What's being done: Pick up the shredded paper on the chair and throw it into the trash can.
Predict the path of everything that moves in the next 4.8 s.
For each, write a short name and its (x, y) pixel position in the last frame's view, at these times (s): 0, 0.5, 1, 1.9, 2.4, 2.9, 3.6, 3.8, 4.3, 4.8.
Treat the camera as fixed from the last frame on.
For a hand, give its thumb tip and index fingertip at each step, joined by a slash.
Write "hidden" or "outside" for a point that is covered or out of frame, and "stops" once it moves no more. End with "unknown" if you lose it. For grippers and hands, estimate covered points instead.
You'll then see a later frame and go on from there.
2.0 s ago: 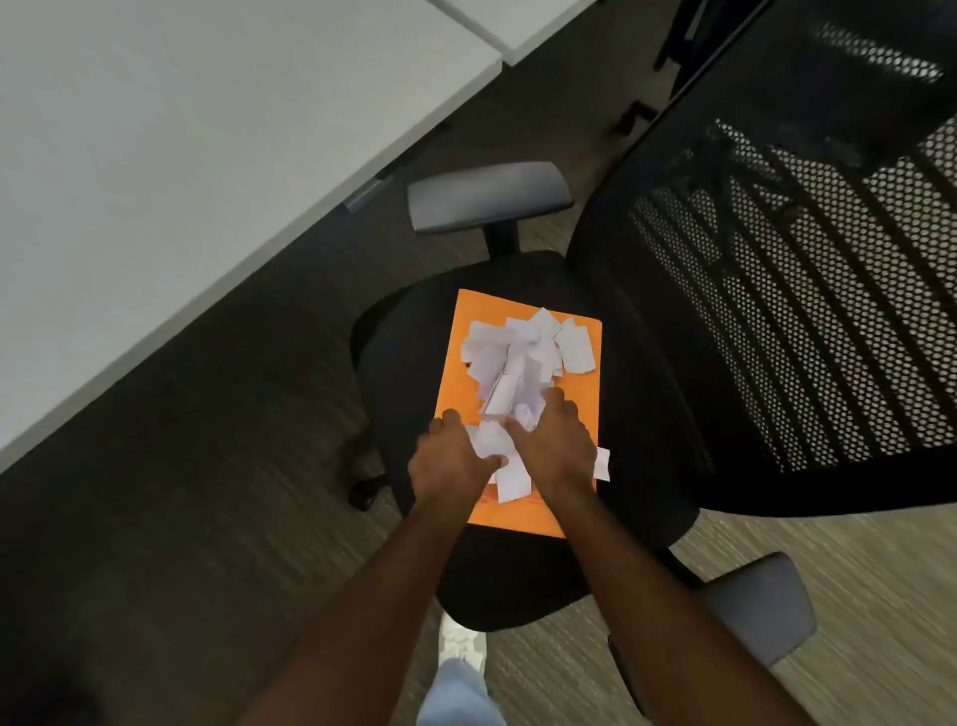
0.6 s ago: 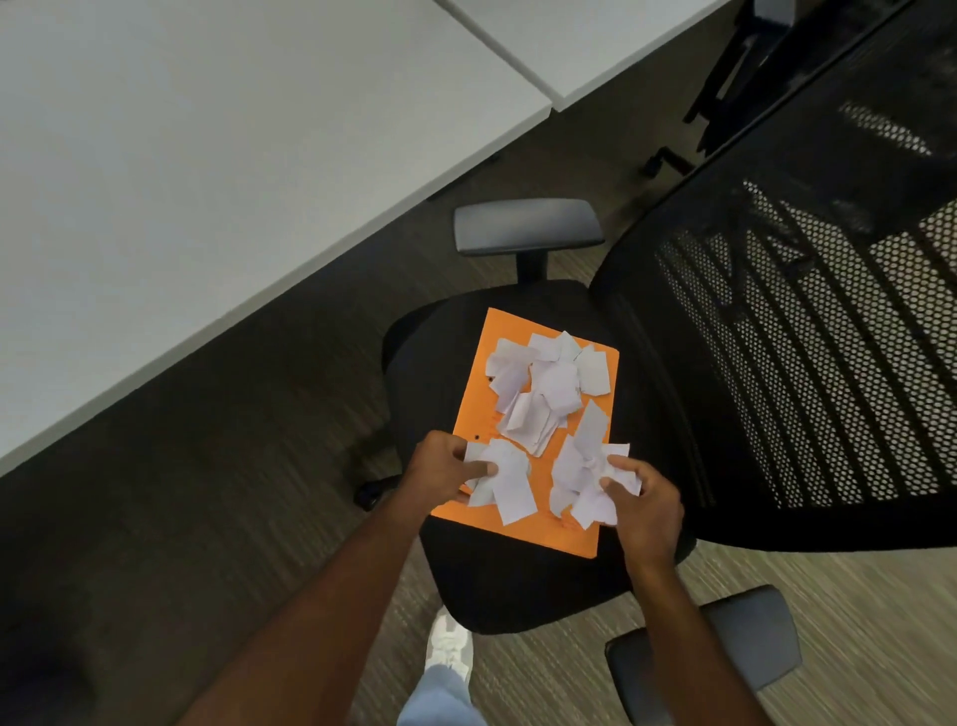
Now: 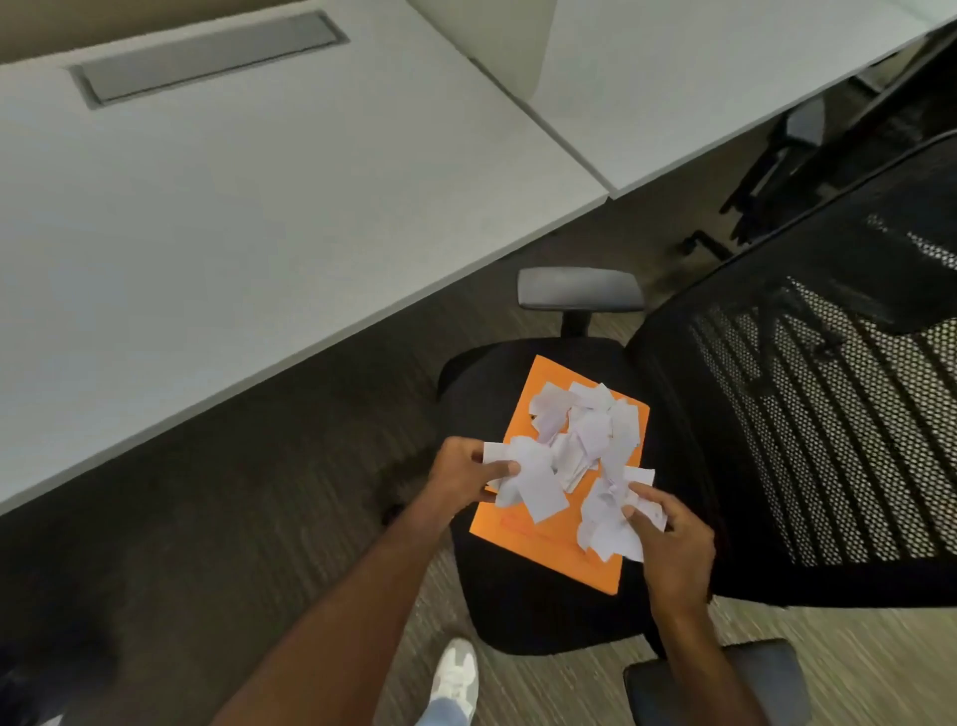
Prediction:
handful of white paper scraps: (528, 476) (414, 465) (96, 623) outside outside outside hidden hidden hidden hidden
handful of white paper scraps: (618, 512) (479, 487) (113, 627) outside outside outside hidden hidden hidden hidden
small white paper scrap: hidden (512, 416) (255, 492) (38, 642) (90, 599) (137, 561) stops
left hand: (516, 469)/(508, 460) (380, 475)/(369, 474) (5, 683)/outside outside outside outside (311, 502)/(296, 447) (442, 490)/(436, 435) (581, 422)/(548, 365) (548, 418)/(552, 399)
right hand: (626, 508)/(631, 487) (488, 491)/(483, 475) (127, 625)/(106, 616) outside outside outside (370, 489)/(393, 440) (495, 482)/(519, 442) (579, 457)/(609, 423) (548, 464)/(581, 421)

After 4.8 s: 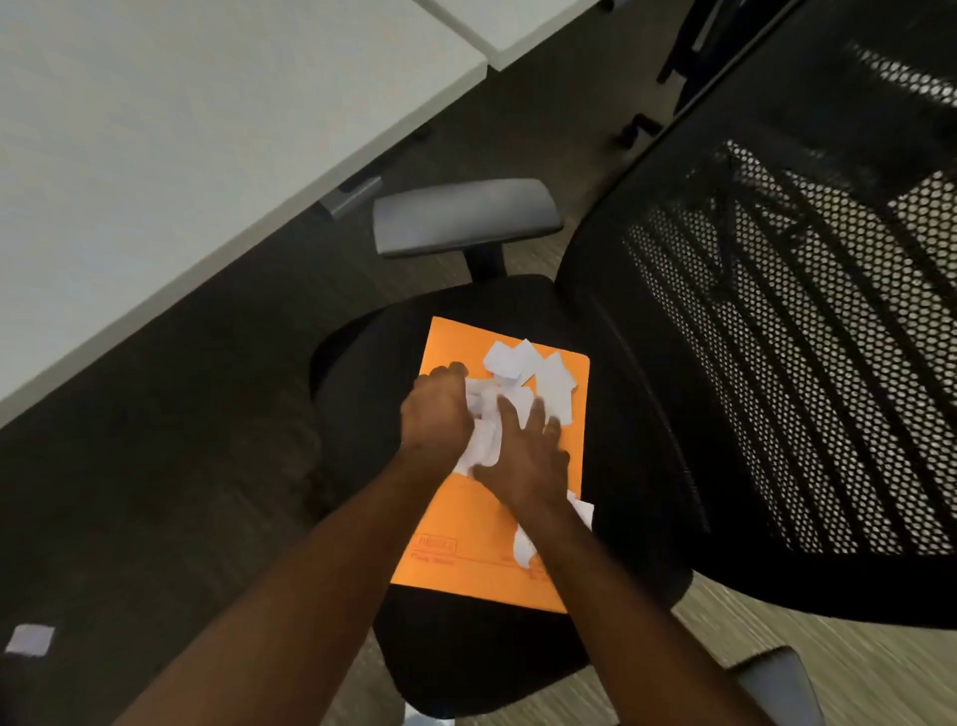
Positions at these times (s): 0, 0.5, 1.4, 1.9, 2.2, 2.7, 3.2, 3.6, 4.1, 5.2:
handful of white paper scraps: (478, 407) (453, 417) (440, 431) (436, 423) (439, 424) (439, 425) (426, 441) (432, 455) (432, 460) (171, 624)
handful of white paper scraps: (516, 409) (510, 434) (537, 427) (490, 430) (485, 436) (492, 437) (524, 483) (488, 534) (510, 540) (199, 547)
left hand: (458, 403)/(461, 375) (440, 414)/(440, 411) (415, 414)/(405, 403) (416, 420)/(405, 408) (430, 426)/(423, 414) (423, 423)/(414, 410) (393, 433)/(383, 420) (405, 446)/(398, 433) (404, 471)/(393, 446) (72, 685)/(52, 660)
right hand: (469, 461)/(505, 396) (514, 448)/(502, 437) (512, 434)/(512, 427) (478, 434)/(489, 425) (469, 425)/(491, 421) (495, 433)/(520, 415) (516, 484)/(534, 447) (477, 524)/(491, 509) (513, 546)/(529, 533) (121, 605)/(123, 603)

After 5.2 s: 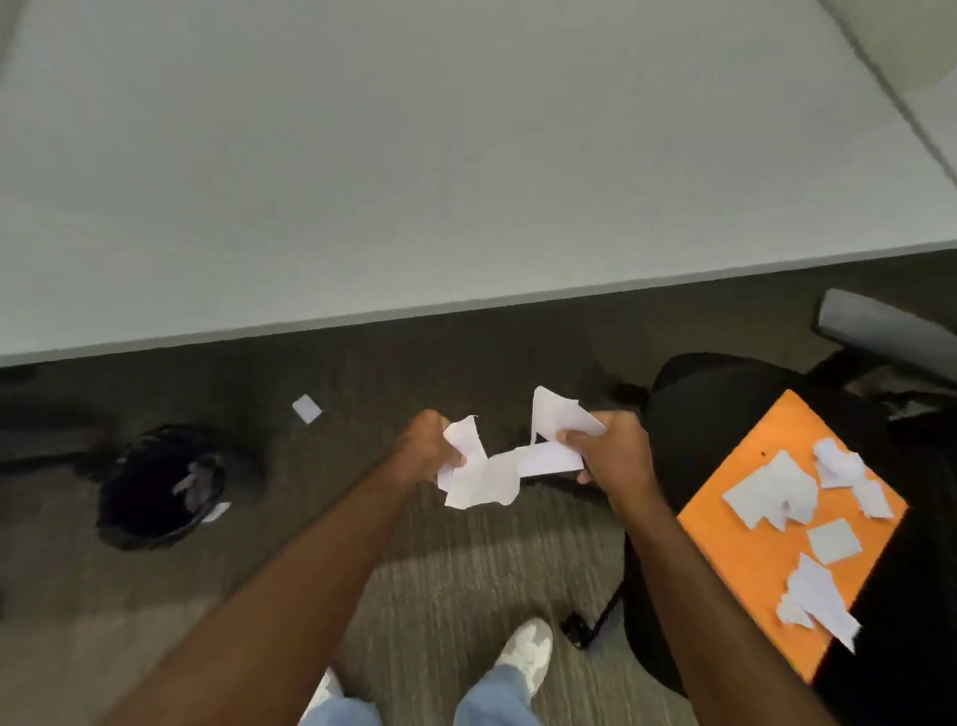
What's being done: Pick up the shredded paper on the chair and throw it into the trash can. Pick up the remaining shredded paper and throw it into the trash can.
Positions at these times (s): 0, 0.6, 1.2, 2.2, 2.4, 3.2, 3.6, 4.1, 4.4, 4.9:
handful of white paper scraps: (477, 467) (130, 541) (136, 503) (140, 502) (140, 502) hidden hidden hidden hidden hidden
handful of white paper scraps: (556, 433) (205, 489) (180, 472) (157, 493) (157, 493) hidden hidden hidden hidden hidden
handful of white paper scraps: (775, 493) (775, 493) (775, 493) (775, 493) (775, 493) (775, 493) (767, 490) (751, 500) (743, 496) (745, 491)
handful of white paper scraps: (818, 599) (818, 599) (818, 599) (818, 599) (818, 599) (818, 599) (785, 579) (756, 584) (801, 579) (803, 527)
left hand: (463, 463)/(449, 440) (60, 564)/(62, 564) (64, 511)/(61, 518) (129, 503)/(102, 463) (232, 461)/(217, 412) (770, 508)/(762, 463) (725, 507)/(806, 488) (744, 501)/(760, 502) (753, 487)/(765, 486) (753, 490)/(763, 466)
right hand: (566, 438)/(564, 438) (155, 504)/(168, 499) (133, 474)/(147, 463) (228, 469)/(234, 416) (385, 432)/(403, 373) (799, 588)/(847, 576) (759, 602)/(800, 542) (780, 598)/(778, 569) (813, 577)/(816, 580) (816, 532)/(839, 504)

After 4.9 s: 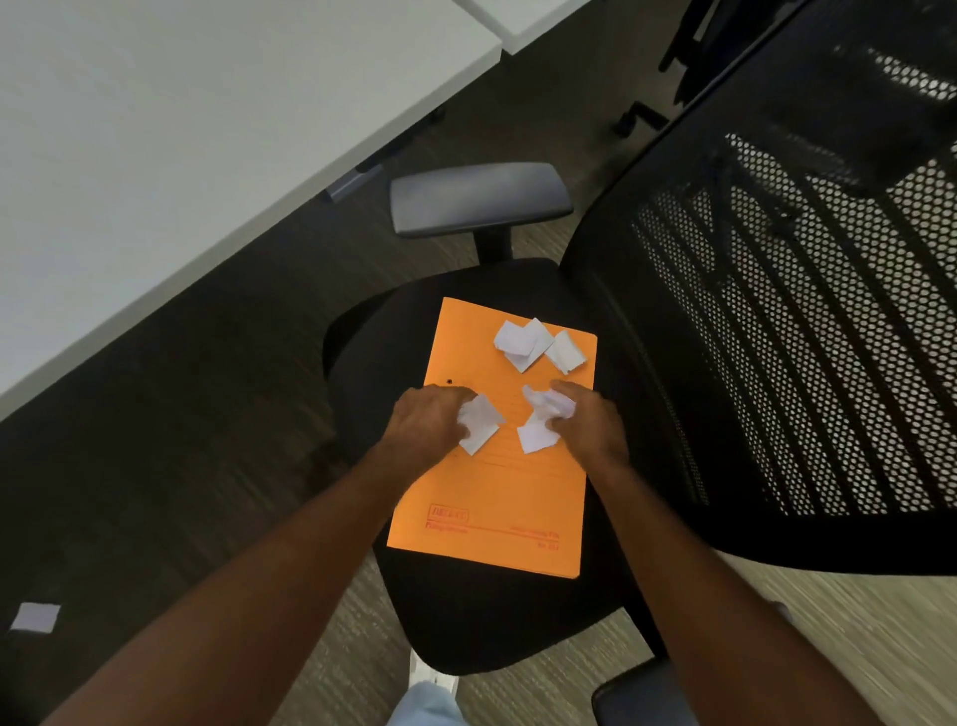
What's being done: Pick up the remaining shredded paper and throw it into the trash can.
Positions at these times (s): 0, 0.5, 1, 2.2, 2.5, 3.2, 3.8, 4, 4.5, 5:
handful of white paper scraps: (477, 422) (490, 424) (485, 420) (526, 394) (522, 389) (480, 397) (235, 504) (102, 605) outside outside
handful of white paper scraps: (544, 418) (535, 423) (534, 431) (530, 422) (538, 432) (585, 426) (334, 468) (171, 561) outside outside
left hand: (468, 426)/(472, 392) (456, 433)/(475, 396) (483, 431)/(477, 417) (521, 380)/(520, 366) (507, 383)/(514, 358) (484, 398)/(464, 385) (167, 544)/(149, 537) outside outside outside
right hand: (547, 423)/(557, 381) (545, 433)/(549, 390) (553, 426)/(553, 423) (558, 410)/(541, 401) (559, 424)/(557, 432) (577, 422)/(586, 426) (281, 500)/(297, 508) (70, 630)/(86, 627) outside outside

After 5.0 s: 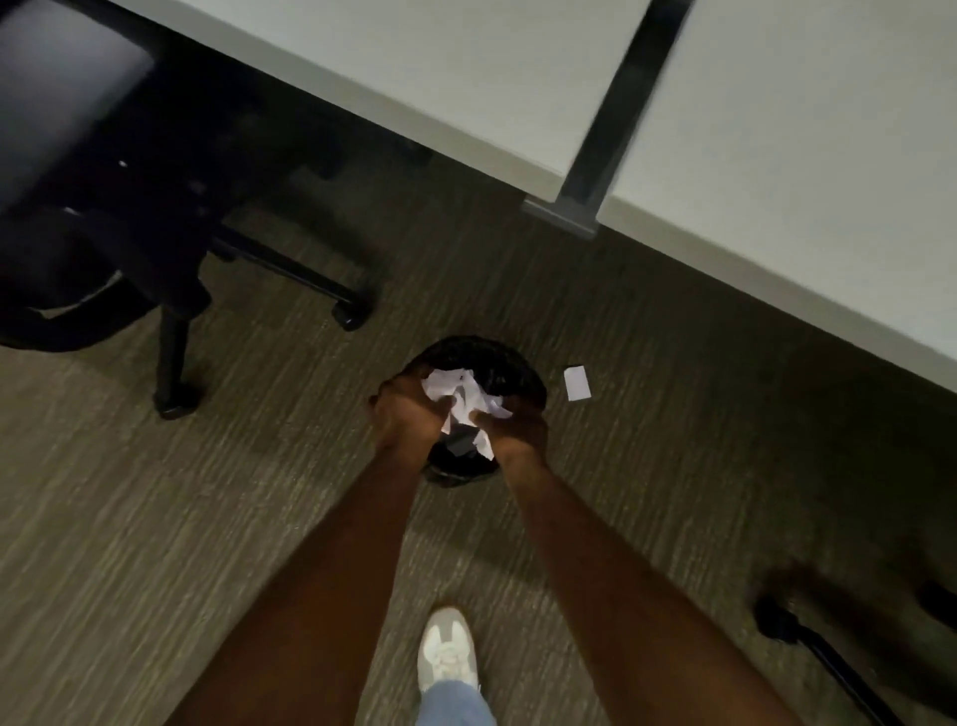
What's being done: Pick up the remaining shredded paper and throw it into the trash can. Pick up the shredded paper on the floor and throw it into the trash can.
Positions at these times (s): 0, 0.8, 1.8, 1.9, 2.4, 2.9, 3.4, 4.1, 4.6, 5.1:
handful of white paper scraps: (447, 389) (453, 423) stops
small white paper scrap: (577, 383) (577, 383) (577, 383) (577, 383) (575, 372) (476, 423) hidden hidden hidden hidden
left hand: (453, 395)/(431, 373) (568, 460)/(557, 412) (578, 474)/(546, 436) (578, 475)/(546, 436) (575, 482)/(547, 438) (573, 470)/(555, 435) (592, 496)/(573, 440) outside unknown
right hand: (470, 411)/(494, 405) (594, 455)/(598, 434) (586, 427)/(557, 405) (588, 430)/(563, 403) (580, 415)/(577, 380) (509, 441)/(483, 421) (557, 444)/(564, 387) outside unknown

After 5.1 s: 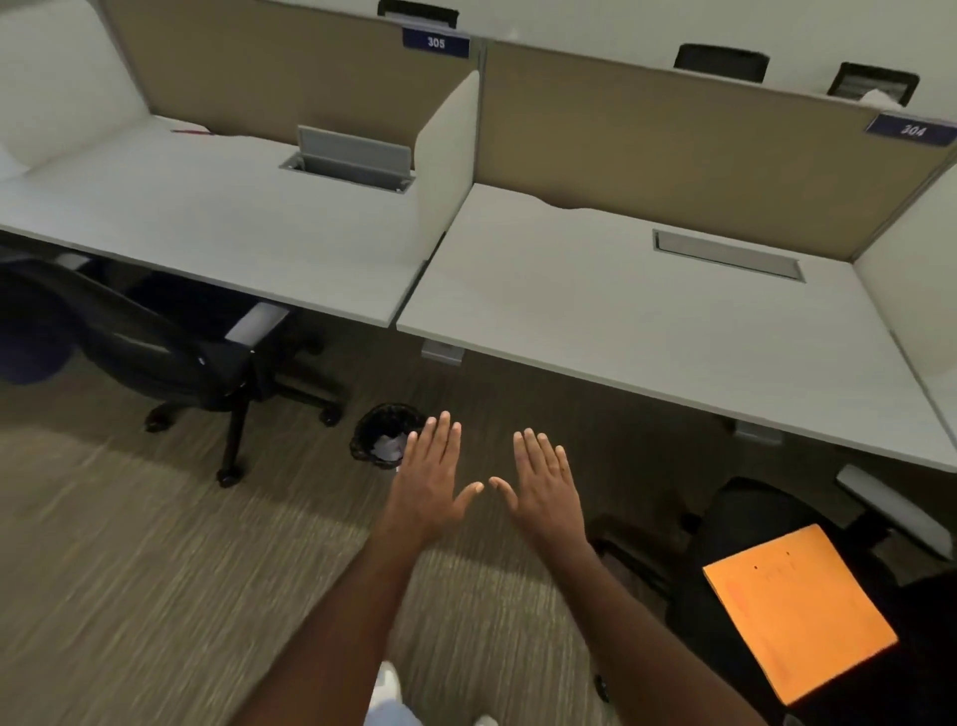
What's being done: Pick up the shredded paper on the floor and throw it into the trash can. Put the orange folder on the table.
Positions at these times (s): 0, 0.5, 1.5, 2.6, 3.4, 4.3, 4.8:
orange folder: (800, 609) (800, 609) (800, 609) (777, 615) (891, 546) (690, 362) (626, 320)
left hand: (479, 479)/(452, 423) (523, 513)/(503, 447) (801, 571)/(802, 519) (753, 555)/(742, 553) (837, 478)/(838, 482) (632, 343)/(633, 344) (577, 299)/(578, 304)
right hand: (494, 477)/(523, 435) (559, 515)/(597, 475) (859, 636)/(906, 653) (816, 656)/(827, 669) outside (756, 375)/(765, 374) (676, 321)/(682, 318)

